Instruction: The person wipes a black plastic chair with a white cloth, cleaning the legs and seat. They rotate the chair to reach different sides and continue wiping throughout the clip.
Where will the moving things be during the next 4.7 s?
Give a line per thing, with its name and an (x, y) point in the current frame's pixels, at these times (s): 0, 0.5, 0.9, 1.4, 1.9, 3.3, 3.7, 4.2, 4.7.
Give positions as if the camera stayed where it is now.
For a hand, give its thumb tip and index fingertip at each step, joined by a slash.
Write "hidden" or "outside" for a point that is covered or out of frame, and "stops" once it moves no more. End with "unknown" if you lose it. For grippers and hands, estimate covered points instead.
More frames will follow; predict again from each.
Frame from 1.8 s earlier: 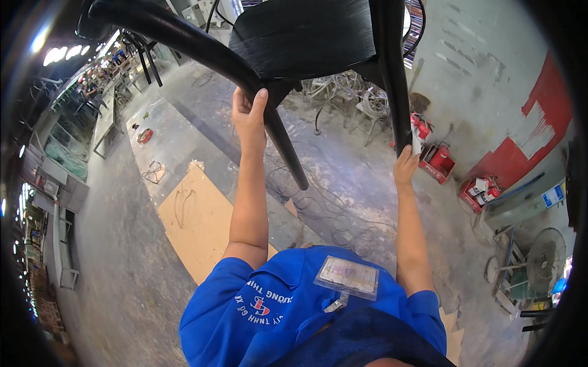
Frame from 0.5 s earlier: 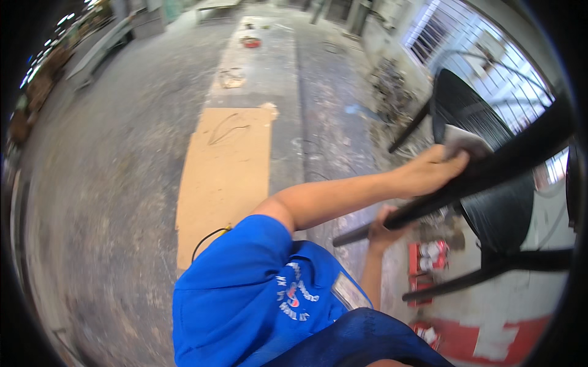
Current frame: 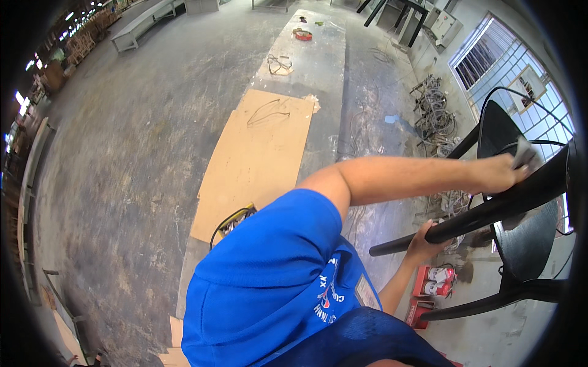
black chair: (519, 202) (512, 206) (515, 182) (515, 156) (503, 163) (496, 121) (510, 141) (498, 144) (501, 129)
white cloth: (526, 156) (529, 138) (425, 146) (438, 182) (444, 195) (408, 98) (481, 82) (507, 100) (483, 123)
left hand: (526, 170)/(523, 186) (527, 158)/(530, 168) (426, 158)/(428, 149) (436, 171)/(439, 180) (444, 183)/(447, 195) (408, 94)/(417, 100) (471, 63)/(480, 60) (511, 84)/(517, 92) (474, 120)/(492, 122)
right hand: (430, 219)/(447, 226) (423, 217)/(438, 222) (477, 240)/(500, 240) unknown

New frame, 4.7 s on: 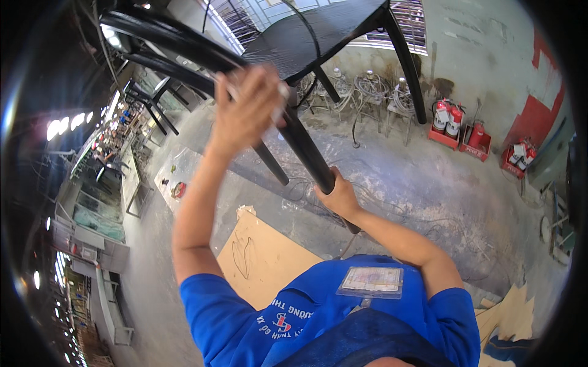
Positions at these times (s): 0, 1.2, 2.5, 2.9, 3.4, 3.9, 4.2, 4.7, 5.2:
black chair: (289, 50) (276, 65) (255, 72) (268, 56) (267, 60) (258, 68) (293, 37) (315, 20) (301, 26)
white cloth: (271, 95) (272, 177) (272, 157) (224, 115) (266, 173) (275, 189) (276, 175) (292, 157) (285, 162)
left hand: (267, 106)/(269, 82) (291, 186)/(290, 172) (282, 169)/(279, 157) (243, 117)/(208, 114) (282, 175)/(254, 173) (293, 192)/(285, 198) (320, 186)/(315, 183) (336, 189)/(336, 180) (320, 182)/(318, 173)
right hand: (317, 187)/(328, 173) (294, 215)/(292, 185) (296, 198)/(291, 175) (281, 196)/(278, 171) (283, 174)/(287, 163) (286, 74)/(268, 49) (295, 59)/(299, 22) (274, 67)/(252, 50) (261, 69)/(241, 58)

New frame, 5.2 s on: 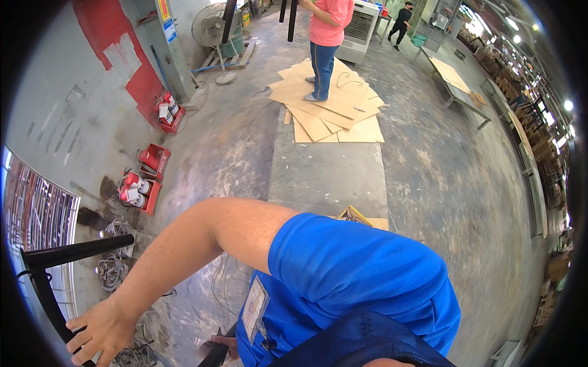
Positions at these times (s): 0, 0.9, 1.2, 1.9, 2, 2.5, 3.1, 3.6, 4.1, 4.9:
black chair: (51, 303) outside outside (85, 349) (78, 338) outside outside hidden hidden hidden
white cloth: (210, 349) outside outside outside outside hidden hidden hidden hidden hidden
left hand: (217, 307)/(209, 313) outside outside unknown
right hand: (102, 360)/outside (104, 319)/(80, 298) (145, 342)/(137, 337) (118, 286)/(113, 283) (118, 289)/(112, 286) (117, 306)/(114, 298) (148, 351)/(132, 339) outside outside (135, 366)/(135, 361)

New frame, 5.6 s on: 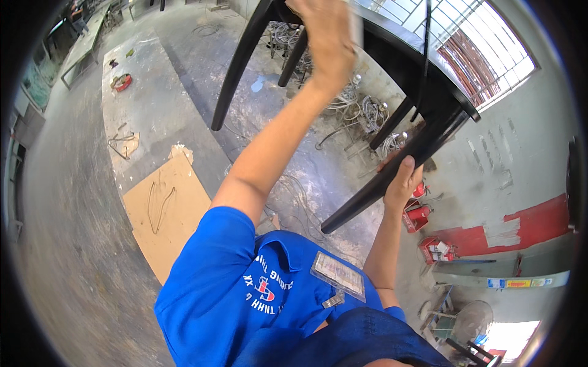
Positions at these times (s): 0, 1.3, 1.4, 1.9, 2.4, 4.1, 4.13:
black chair: (386, 50) (348, 30) (331, 26) (343, 29) (358, 47) (368, 42) (368, 39)
white cloth: (349, 28) (400, 71) (398, 70) (310, 134) (323, 162) (325, 200) (324, 195)
left hand: (355, 18)/outside (384, 58)/(415, 48) (391, 69)/(409, 53) (306, 137)/(310, 107) (322, 163)/(324, 153) (273, 37)/(259, 5) (282, 37)/(268, 4)
right hand: (411, 155)/(401, 149) (294, 112)/(321, 95) (287, 115)/(309, 95) (311, 166)/(312, 155) (337, 169)/(333, 163) (346, 211)/(343, 201) (345, 208)/(343, 199)

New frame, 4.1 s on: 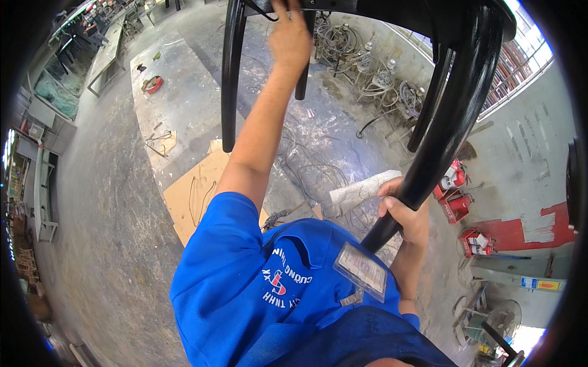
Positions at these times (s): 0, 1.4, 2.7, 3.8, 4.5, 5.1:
black chair: (395, 23) outside outside outside outside outside
white cloth: (363, 192) (355, 103) (338, 99) (307, 78) (338, 69) (334, 70)
air blow gun with orange trigger: hidden (277, 239) (196, 203) (167, 87) (252, 98) (178, 63)
left hand: (306, 28)/outside (278, 239)/(278, 225) (199, 199)/(200, 190) (170, 98)/(179, 84) (248, 92)/(249, 92) (171, 64)/(179, 76)
right hand: (384, 206)/(382, 195) (373, 98)/(369, 97) (354, 93)/(351, 92) (320, 80)/(321, 78) (337, 76)/(345, 75) (337, 65)/(350, 63)

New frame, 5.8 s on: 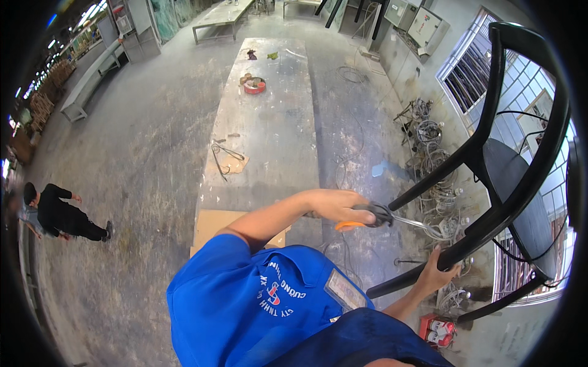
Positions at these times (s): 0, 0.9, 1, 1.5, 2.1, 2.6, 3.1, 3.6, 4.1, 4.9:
black chair: (514, 193) (512, 185) (514, 179) (513, 160) (476, 132) (479, 129) (488, 143) (472, 138) (440, 111) (436, 113)
white cloth: (443, 248) (447, 238) (455, 248) (490, 277) (459, 186) (454, 185) (467, 199) (476, 206) hidden hidden
air blow gun with orange trigger: (372, 217) (372, 184) (365, 135) (368, 124) (347, 116) (358, 35) (469, 52) (272, 226) (251, 259) hidden
left hand: (377, 208)/(365, 216) (376, 192)/(361, 199) (373, 135)/(363, 150) (377, 118)/(363, 132) (351, 99)/(332, 113) (377, 37)/(330, 41) (481, 76)/(443, 74) (281, 234)/(278, 228) (260, 273)/(264, 263) (386, 69)/(395, 47)
right hand: (440, 250)/(452, 254) (444, 262)/(451, 258) (451, 264)/(456, 261) (487, 262)/(490, 263) (454, 200)/(457, 204) (456, 198)/(457, 203) (468, 215)/(470, 216) (482, 216)/(484, 215) (467, 184)/(471, 180) (467, 186)/(469, 185)

